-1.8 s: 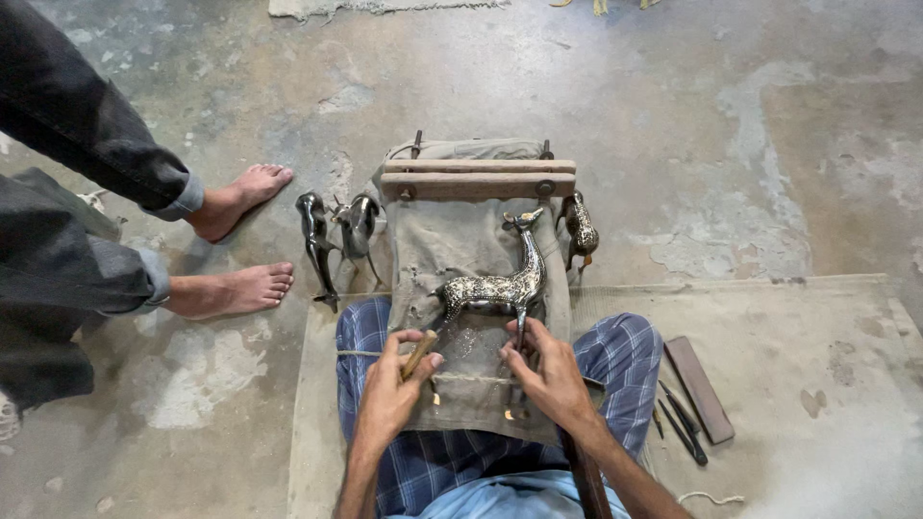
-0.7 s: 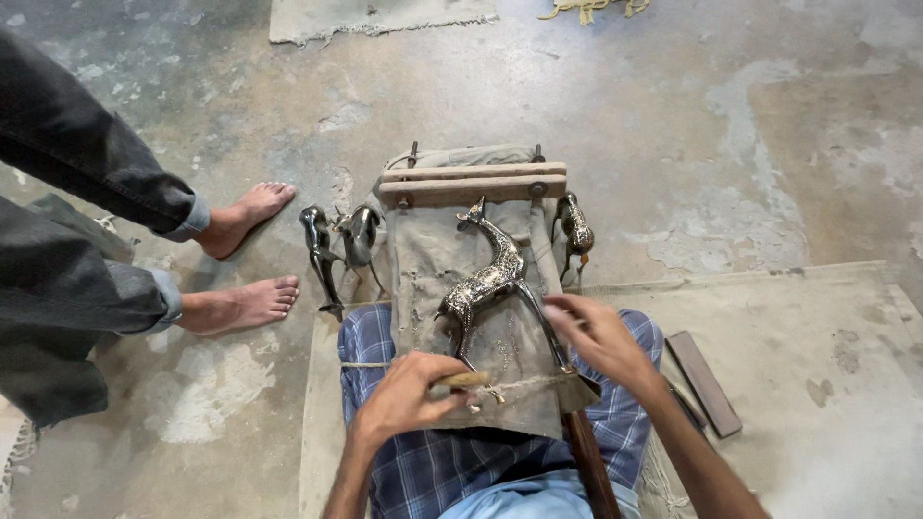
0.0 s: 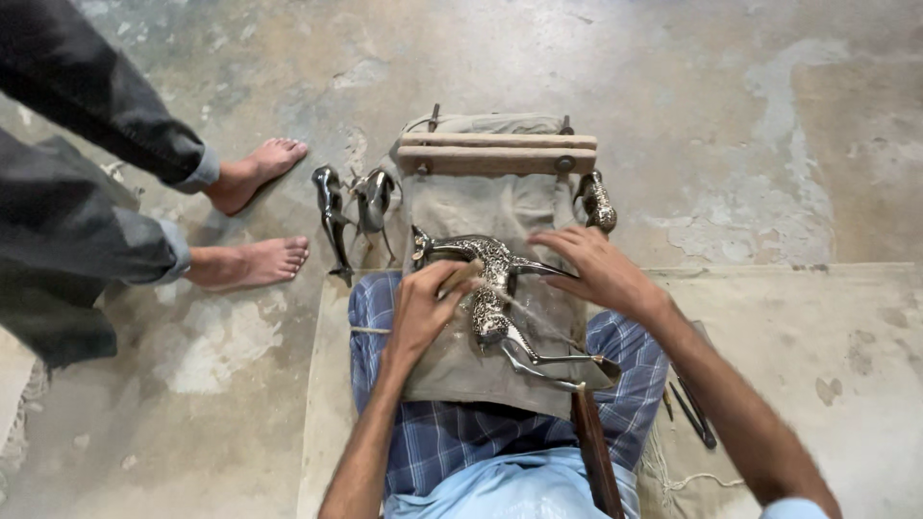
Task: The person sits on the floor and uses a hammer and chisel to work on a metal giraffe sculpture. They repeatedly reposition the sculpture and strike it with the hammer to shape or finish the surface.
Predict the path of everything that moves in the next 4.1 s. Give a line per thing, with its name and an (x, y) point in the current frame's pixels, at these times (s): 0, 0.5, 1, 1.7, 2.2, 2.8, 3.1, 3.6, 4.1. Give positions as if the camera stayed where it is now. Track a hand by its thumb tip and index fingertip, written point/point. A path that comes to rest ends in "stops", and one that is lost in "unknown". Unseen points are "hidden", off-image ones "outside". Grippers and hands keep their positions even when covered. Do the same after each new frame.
patterned metal giraffe sculpture: (492, 281) (477, 280) (468, 276) (442, 279) stops
small brass-colored chisel: (460, 275) (449, 270) (397, 284) (445, 302) (457, 311) (457, 311) (452, 312) (455, 320) (455, 322)
long wooden mallet stick: (596, 454) (596, 454) (596, 454) (617, 455) (674, 289) (575, 281) (556, 277) (575, 272) (571, 270)
beige twisted rope: (498, 293) (487, 284) (469, 301) stops
left hand: (475, 286)/(471, 267) (472, 284)/(459, 265) (404, 285)/(409, 275) (462, 322)/(440, 283) (464, 329)/(451, 295) (460, 329)/(453, 297) (463, 329)/(444, 295) (465, 329)/(457, 308) (466, 332)/(450, 309)
right hand: (544, 285)/(531, 243) (549, 314)/(550, 300) (507, 383)/(515, 371) (594, 436)/(610, 398) (667, 348)/(690, 281) (602, 286)/(562, 253) (588, 301)/(542, 257) (608, 277)/(539, 264) (604, 274)/(537, 263)

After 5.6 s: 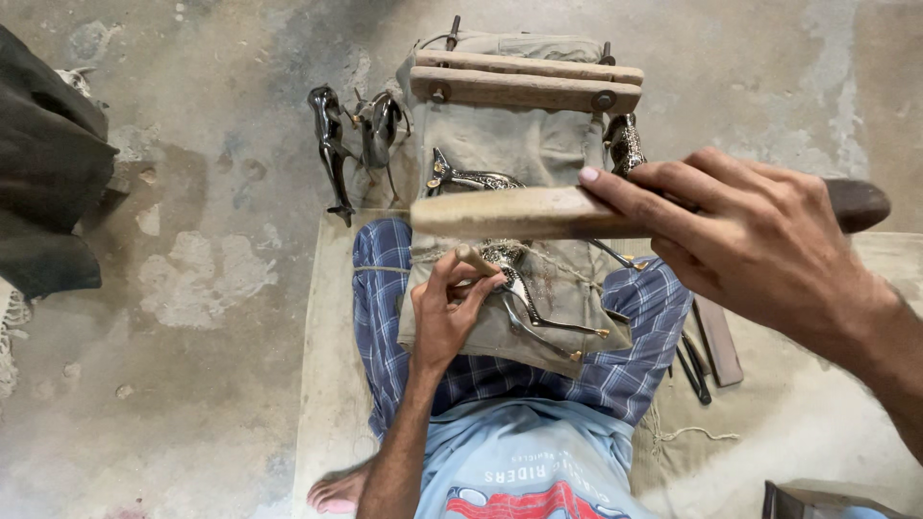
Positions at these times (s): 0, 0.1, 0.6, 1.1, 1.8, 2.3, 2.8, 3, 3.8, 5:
small brass-colored chisel: (479, 262) (481, 263) (483, 260) (490, 260) (497, 254) (501, 255) (502, 252) (499, 251) (506, 256) (510, 257)
long wooden mallet stick: (646, 211) (679, 211) (648, 202) (653, 201) (692, 205) (697, 207) (696, 205) (692, 202) (671, 200) (701, 211)
left hand: (494, 281)/(466, 243) (494, 277)/(477, 248) (499, 280)/(473, 237) (501, 282)/(482, 241) (506, 279)/(487, 235) (508, 282)/(491, 237) (509, 283)/(495, 236) (512, 283)/(492, 234) (516, 286)/(497, 238) (522, 289)/(502, 237)
right hand: (656, 227)/(600, 186) (666, 222)/(596, 198) (661, 224)/(606, 165) (654, 224)/(606, 168) (680, 221)/(616, 185) (686, 222)/(626, 183) (673, 227)/(622, 179) (682, 223)/(633, 170) (684, 243)/(645, 169) (682, 234)/(640, 177)

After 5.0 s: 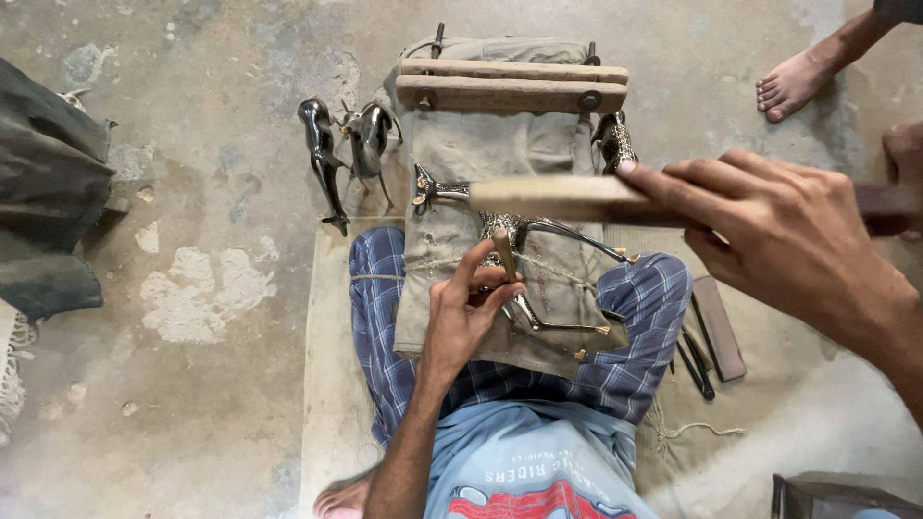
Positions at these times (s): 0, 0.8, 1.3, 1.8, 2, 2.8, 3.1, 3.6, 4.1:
small brass-colored chisel: (506, 257) (513, 261) (512, 262) (514, 264) (514, 265) (523, 269) stops
long wooden mallet stick: (692, 203) (678, 197) (681, 200) (680, 201) (706, 209) (684, 202) (697, 214) (705, 222) (708, 213)
left hand: (520, 289)/(497, 238) (523, 294)/(504, 241) (525, 295)/(504, 243) (526, 296)/(506, 245) (527, 296)/(505, 245) (533, 302)/(514, 251) stops
right hand: (675, 227)/(630, 172) (693, 240)/(648, 165) (695, 242)/(649, 164) (697, 239)/(647, 171) (699, 237)/(639, 179) (701, 243)/(651, 172) (698, 251)/(641, 180) (705, 251)/(646, 190) (700, 249)/(644, 180)

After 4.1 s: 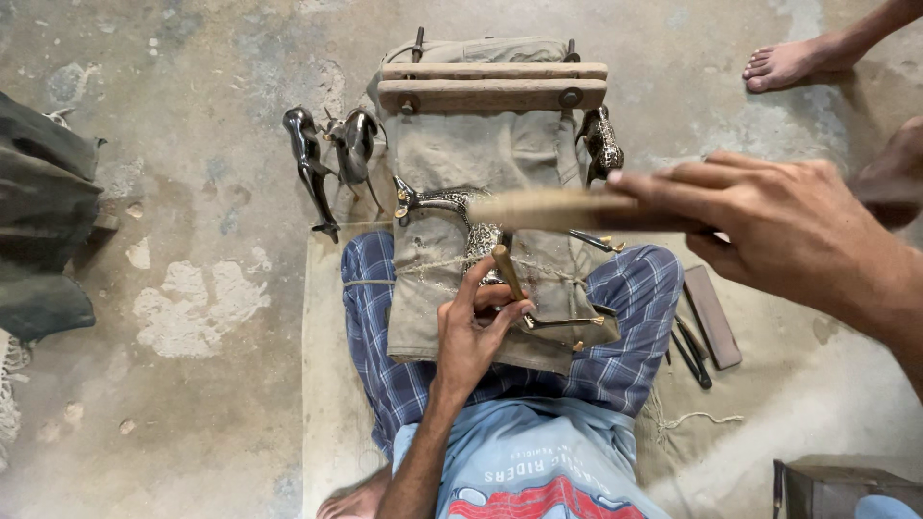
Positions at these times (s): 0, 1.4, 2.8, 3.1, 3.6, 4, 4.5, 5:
small brass-colored chisel: (508, 272) (481, 284) (475, 274) (480, 272) (478, 274) (473, 274) (473, 283) (470, 281)
long wooden mallet stick: (689, 208) (664, 227) (603, 257) (587, 261) (610, 252) (559, 264) (592, 247) (540, 261)
left hand: (526, 306)/(499, 255) (499, 296)/(477, 270) (482, 291)/(468, 259) (482, 291)/(474, 257) (477, 288)/(468, 258) (477, 291)/(469, 260) (476, 294)/(474, 276) (473, 295)/(470, 272)
right hand: (684, 243)/(625, 178) (676, 232)/(635, 183) (646, 238)/(599, 206) (653, 235)/(604, 211) (668, 224)/(599, 212) (637, 244)/(589, 196) (658, 228)/(583, 213) (634, 235)/(575, 201)

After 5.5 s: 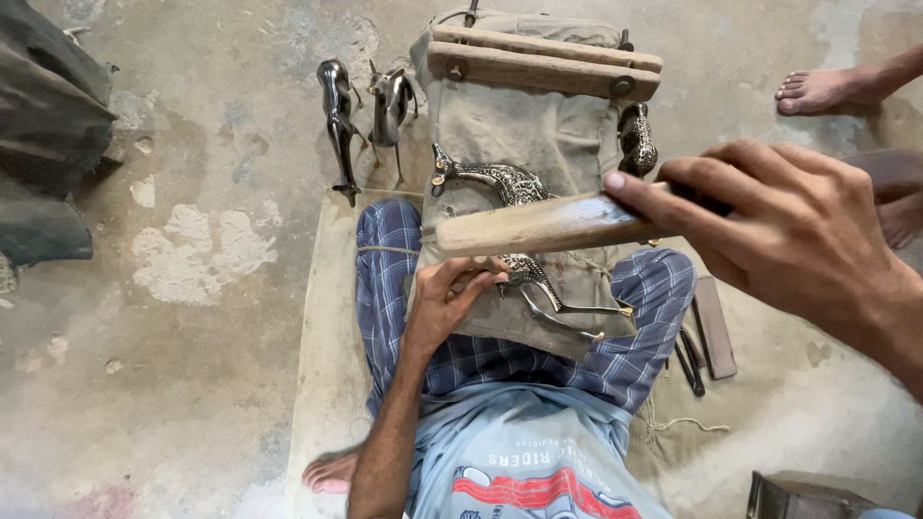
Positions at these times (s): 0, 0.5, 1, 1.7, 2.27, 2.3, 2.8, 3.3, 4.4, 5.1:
patterned metal giraffe sculpture: (524, 198) (524, 198) (524, 198) (524, 198) (550, 227) (550, 228) (552, 236) (665, 216) (604, 189) (591, 197)
small brass-colored chisel: (489, 264) (479, 261) (479, 266) (369, 225) (384, 204) (386, 201) (400, 162) (453, 206) (343, 183) (352, 224)
long wooden mallet stick: (672, 206) (677, 199) (663, 215) (635, 398) (724, 499) stops
beige twisted rope: (567, 257) (567, 257) (567, 257) (567, 257) (555, 244) (555, 245) (538, 242) (699, 231) (535, 168) (524, 188)
left hand: (491, 275)/(489, 254) (488, 276)/(483, 251) (492, 274)/(485, 253) (386, 243)/(389, 216) (370, 203)/(383, 188) (371, 199)/(383, 183) (391, 156)/(393, 152) (485, 223)/(490, 185) (336, 191)/(334, 182) (353, 224)/(365, 212)
right hand: (669, 221)/(615, 191) (681, 208)/(612, 188) (655, 227)/(594, 192) (611, 384)/(632, 358) (538, 320)/(560, 270) (533, 315)/(556, 269) (528, 321)/(556, 283) (595, 309)/(613, 272) (517, 261)/(546, 242) (512, 267)/(533, 253)

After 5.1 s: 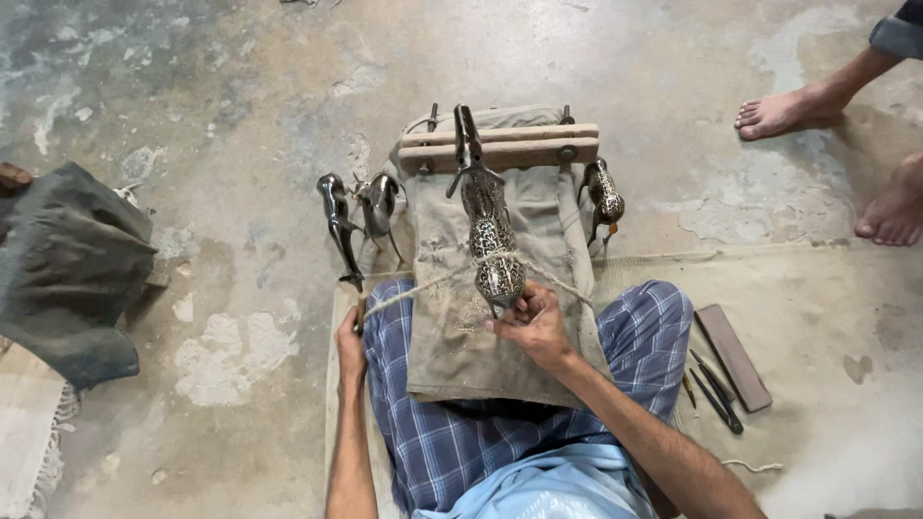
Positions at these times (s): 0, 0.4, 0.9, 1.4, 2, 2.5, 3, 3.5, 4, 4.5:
patterned metal giraffe sculpture: (493, 248) (484, 247) (494, 228) stops
small brass-colored chisel: (361, 313) (355, 334) (396, 276) (519, 242) (556, 252) (563, 256) (566, 256) (557, 254) (550, 252) (539, 250)
long wooden mallet stick: (656, 495) (656, 495) (656, 495) (628, 412) (711, 280) (717, 268) (755, 256) (734, 253) (702, 243) (686, 235)
beige twisted rope: (495, 255) (489, 259) (558, 276) stops
left hand: (361, 313)/(371, 301) (373, 341)/(365, 327) (413, 287)/(402, 254) (525, 274)/(515, 211) (537, 283)/(554, 232) (539, 285)/(561, 239) (538, 285)/(566, 240) (537, 287)/(557, 236) (533, 286)/(545, 233) (523, 284)/(527, 230)
right hand: (491, 324)/(506, 309) (485, 328)/(502, 314) (548, 340)/(555, 308) (610, 411)/(628, 393) (681, 319)/(706, 270) (729, 283)/(735, 229) (741, 284)/(763, 219) (744, 271)/(760, 205) (747, 257)/(745, 184) (743, 239)/(732, 170)

